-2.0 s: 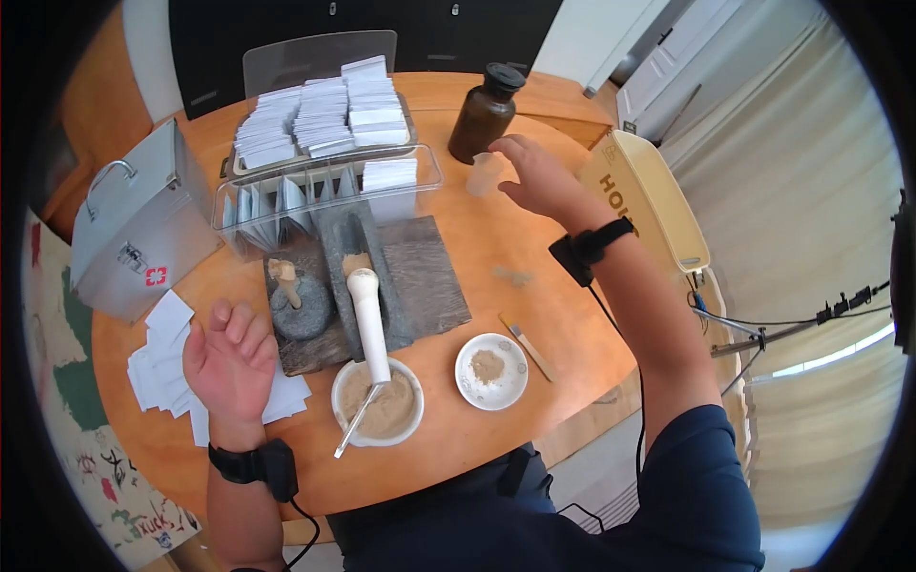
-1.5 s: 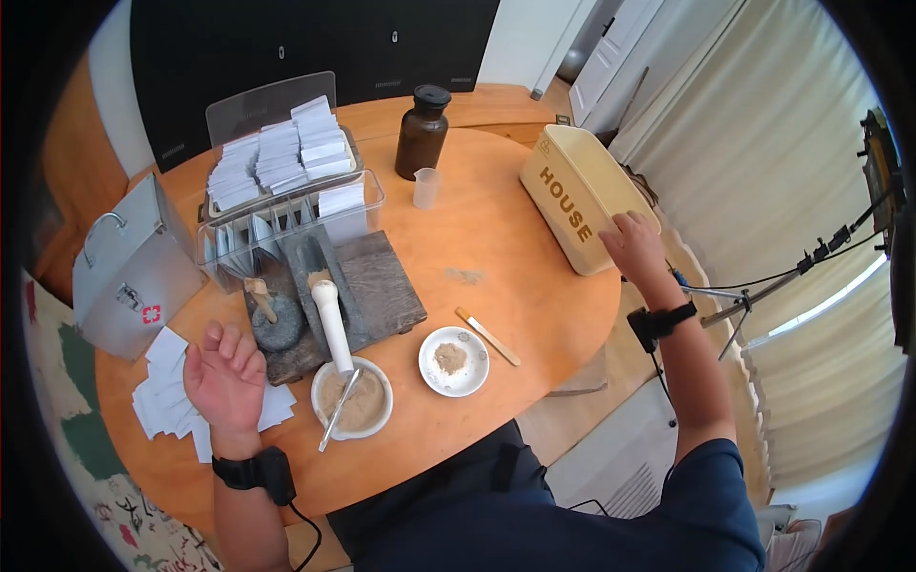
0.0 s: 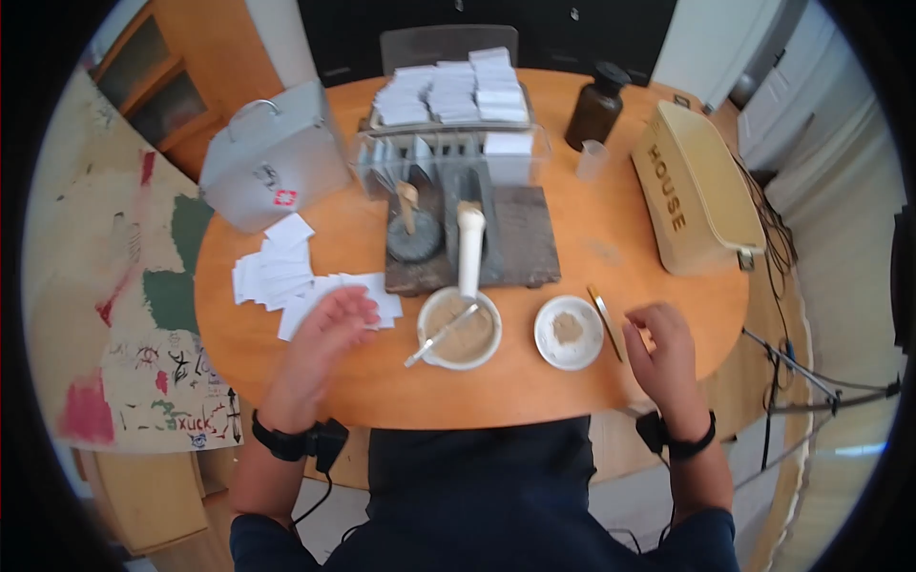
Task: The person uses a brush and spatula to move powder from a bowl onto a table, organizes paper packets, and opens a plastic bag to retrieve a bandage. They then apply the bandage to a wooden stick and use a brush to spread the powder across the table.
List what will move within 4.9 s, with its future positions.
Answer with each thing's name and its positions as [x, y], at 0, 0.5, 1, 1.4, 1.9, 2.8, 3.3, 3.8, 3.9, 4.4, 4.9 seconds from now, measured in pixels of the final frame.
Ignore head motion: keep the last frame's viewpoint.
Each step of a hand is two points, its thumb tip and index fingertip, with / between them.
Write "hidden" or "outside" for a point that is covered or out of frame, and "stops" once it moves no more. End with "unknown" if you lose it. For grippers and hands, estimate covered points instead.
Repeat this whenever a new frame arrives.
bunch of white paper packets: [343, 297] [343, 297] [343, 297] [343, 297] [343, 297] [343, 297] [339, 306] [332, 298] [331, 298] [350, 255] [337, 296]
left hand: [357, 318]/[363, 290] [349, 197]/[354, 193] [363, 159]/[367, 163] [361, 155]/[368, 161] [335, 279]/[336, 257] [236, 282]/[230, 274] [225, 330]/[235, 322] [284, 327]/[297, 316] [289, 326]/[304, 317] [252, 308]/[263, 294] [288, 339]/[300, 319]
right hand: [632, 328]/[637, 322] [608, 230]/[610, 217] [544, 148]/[549, 166] [550, 143]/[553, 163] [616, 254]/[615, 246] [338, 362]/[322, 323] [357, 331]/[346, 293] [335, 316]/[345, 287] [329, 317]/[342, 289] [333, 291]/[340, 273] [308, 328]/[311, 310]

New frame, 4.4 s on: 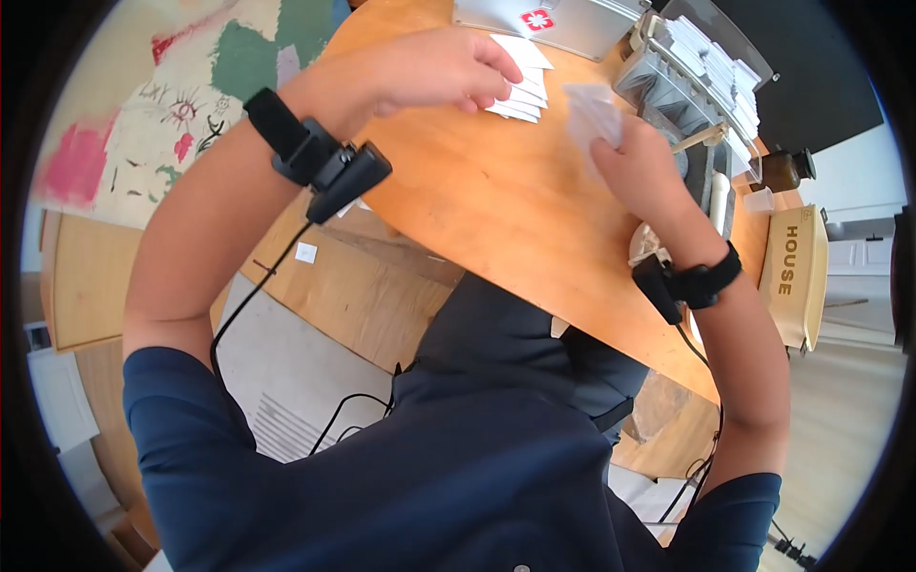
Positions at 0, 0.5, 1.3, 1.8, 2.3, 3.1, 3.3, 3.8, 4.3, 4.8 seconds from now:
bunch of white paper packets: [593, 122] [563, 147] [523, 157] [516, 160] [525, 161] [528, 167] [530, 164] [525, 155] [522, 154] [518, 152]
left hand: [511, 93]/[513, 89] [525, 156]/[533, 143] [510, 168]/[512, 134] [503, 172]/[508, 127] [505, 163]/[503, 128] [511, 173]/[518, 139] [509, 182]/[524, 143] [507, 168]/[527, 130] stops
right hand: [599, 147]/[600, 133] [562, 163]/[563, 145] [556, 172]/[549, 153] [552, 193]/[581, 130] [582, 183]/[588, 160] [566, 186]/[592, 148] [562, 186]/[583, 145] [554, 185]/[577, 137] [571, 159]/[582, 132] [569, 163]/[572, 133]

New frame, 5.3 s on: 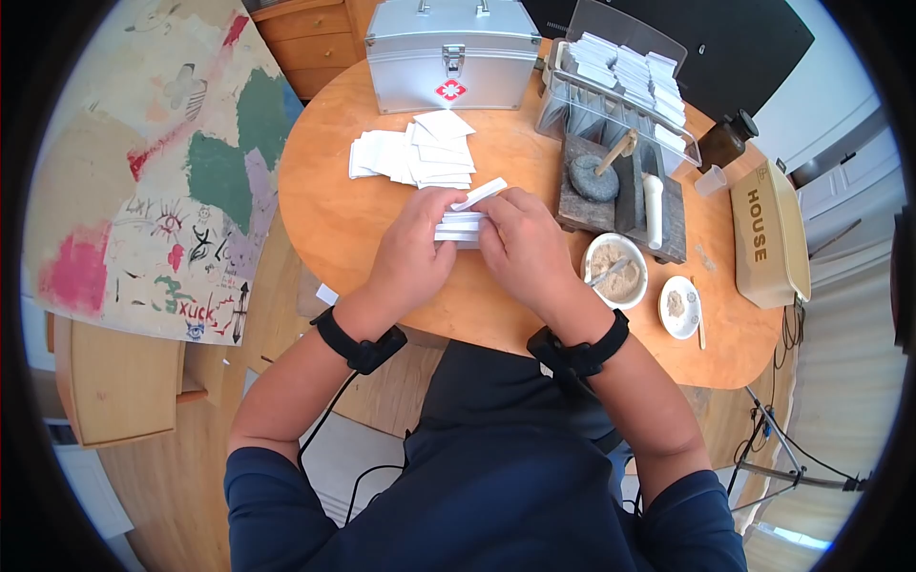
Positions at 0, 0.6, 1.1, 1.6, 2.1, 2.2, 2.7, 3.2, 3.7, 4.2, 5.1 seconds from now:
bunch of white paper packets: [464, 219] [464, 220] [459, 226] [501, 238] [530, 234] [537, 231] [776, 218] [729, 197] [742, 209] [734, 204] [738, 213]
left hand: [445, 235]/[458, 197] [446, 229]/[448, 189] [452, 232]/[452, 201] [486, 246]/[485, 236] [519, 238]/[523, 222] [529, 236]/[534, 221] [534, 235]/[543, 189] [524, 242]/[529, 206] [529, 243]/[535, 209] [514, 249]/[516, 217] [515, 248]/[517, 216]
right hand: [489, 224]/[483, 213] [489, 227]/[494, 190] [492, 233]/[489, 223] [530, 244]/[537, 242] [584, 245]/[588, 245] [597, 245]/[599, 243] [772, 241]/[777, 232] [728, 212]/[727, 212] [750, 209]/[746, 207] [744, 198]/[742, 201] [749, 212]/[748, 204]

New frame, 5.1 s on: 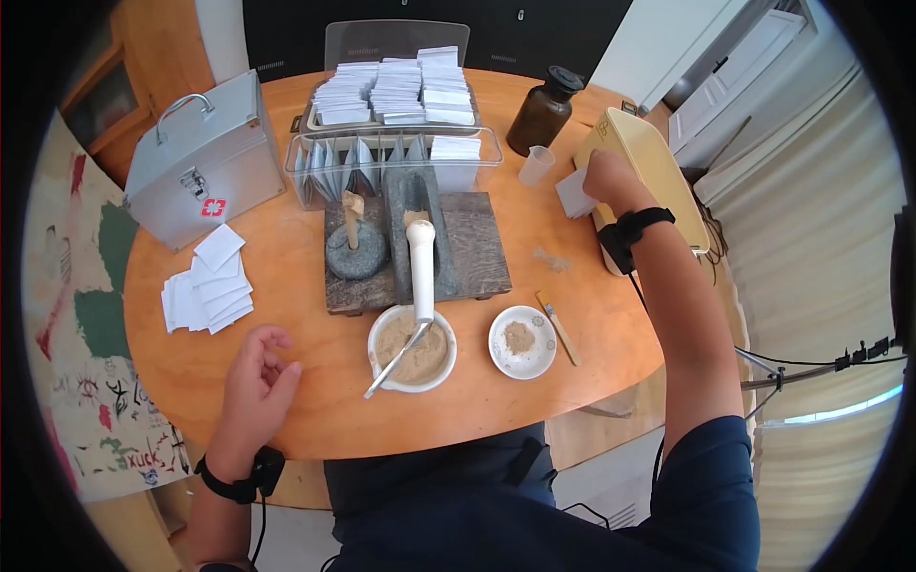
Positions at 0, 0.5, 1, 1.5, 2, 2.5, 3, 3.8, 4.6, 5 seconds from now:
bunch of white paper packets: [209, 285] [209, 285] [211, 287] [211, 283] [216, 282] [212, 270] [227, 264] [251, 247] [259, 234] [393, 247]
metal spatula: [398, 359] [398, 359] [398, 359] [398, 359] [398, 359] [398, 359] [398, 359] [415, 458] [431, 474] hidden
left hand: [293, 369]/[282, 337] [243, 367]/[227, 333] [165, 323]/[152, 288] [171, 324]/[163, 297] [166, 304]/[164, 286] [172, 289]/[179, 267] [191, 309]/[177, 271] [397, 479]/[388, 465] [404, 485]/[404, 483] [371, 436]/[363, 435]
right hand: [597, 181]/[594, 172] [595, 133]/[601, 121] [257, 332]/[236, 282] [231, 318]/[219, 260] [223, 328]/[223, 274] [217, 304]/[220, 281] [215, 298]/[215, 278] [247, 284]/[249, 269] [254, 336]/[247, 283] [398, 348]/[354, 256]

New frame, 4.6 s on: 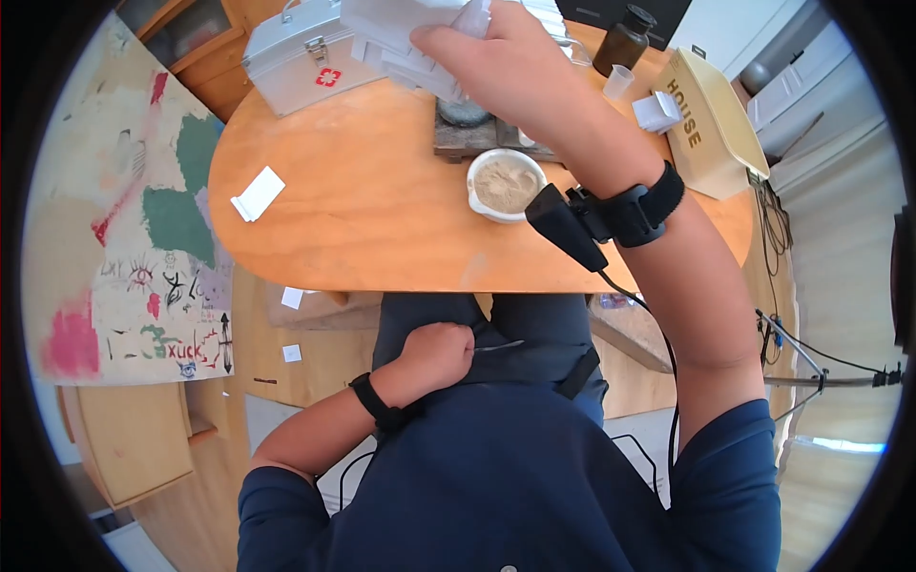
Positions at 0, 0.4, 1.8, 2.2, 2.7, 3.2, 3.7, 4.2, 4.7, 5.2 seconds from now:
bunch of white paper packets: [408, 40] [526, 48] [353, 165] [370, 117] [396, 111] [365, 125] [709, 171] [705, 218] stops
loose white paper packet: [258, 193] [258, 193] [258, 193] [258, 193] [275, 191] [346, 95] hidden hidden hidden hidden
metal spatula: [495, 346] hidden hidden [385, 181] [385, 181] [385, 181] [385, 181] [385, 181] [398, 172] [411, 183]
left hand: [466, 350]/[466, 349] [463, 232]/[454, 233] [347, 184]/[339, 152] [302, 193]/[296, 171] [253, 202]/[244, 189] [358, 81]/[369, 59] [411, 123]/[414, 94] [396, 137]/[395, 115] [381, 187]/[370, 184] [399, 192]/[393, 198]
right hand: [426, 40]/[414, 35] [544, 22]/outside [364, 171]/[370, 150] [379, 126]/[386, 111] [406, 122]/[409, 108] [414, 128]/[399, 105] [706, 187]/[718, 172] [707, 229]/[720, 221] [721, 208]/[738, 196] [505, 215]/[541, 160]

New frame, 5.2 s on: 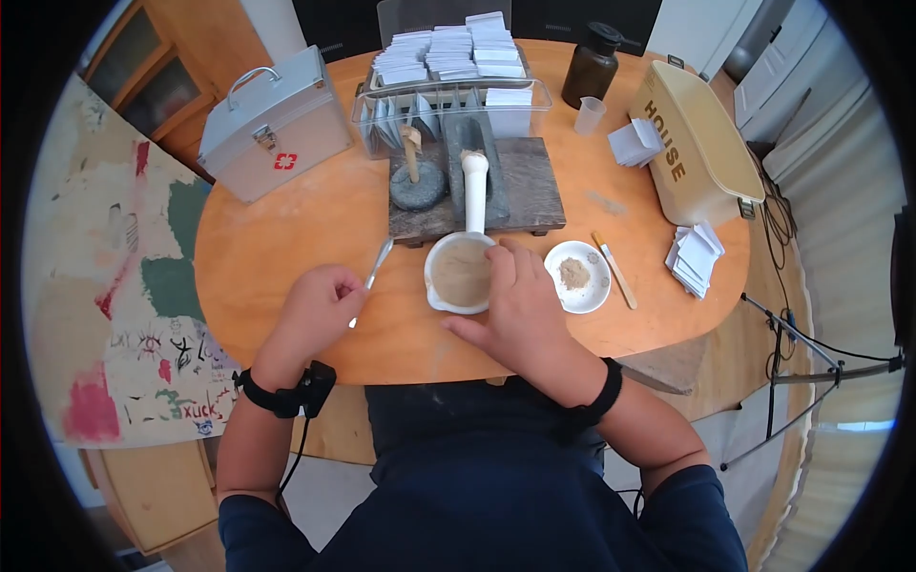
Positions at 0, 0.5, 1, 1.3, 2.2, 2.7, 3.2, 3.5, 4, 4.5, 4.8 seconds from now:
metal spatula: [371, 282] [373, 290] [383, 290] [417, 247] [577, 151] [583, 156] stops
white mortar bowl of powder: [464, 273] [469, 291] [605, 159] [585, 147] stops
wooden-handled brush: [614, 269] [614, 269] [614, 269] [614, 269] [614, 269] [614, 269] [614, 269] [614, 269] [614, 269] [615, 267] [640, 257]
left hand: [359, 294]/[355, 300] [364, 309]/[357, 316] [369, 308]/[364, 313] [404, 266]/[396, 276] [604, 156]/[576, 142] [386, 333]/[384, 298] [327, 350]/[330, 325] [350, 338]/[353, 312] [440, 350]/[441, 317] [598, 311]/[595, 247] [590, 308]/[589, 242]
right hand: [462, 313]/[492, 254] [465, 330]/[492, 268] [594, 186]/[629, 153] [576, 164]/[608, 142] [684, 273]/[691, 250] [458, 451]/[443, 454] [429, 382]/[421, 370] [463, 410]/[444, 396] [638, 310]/[645, 298] [630, 296]/[638, 296] [658, 284]/[660, 286]

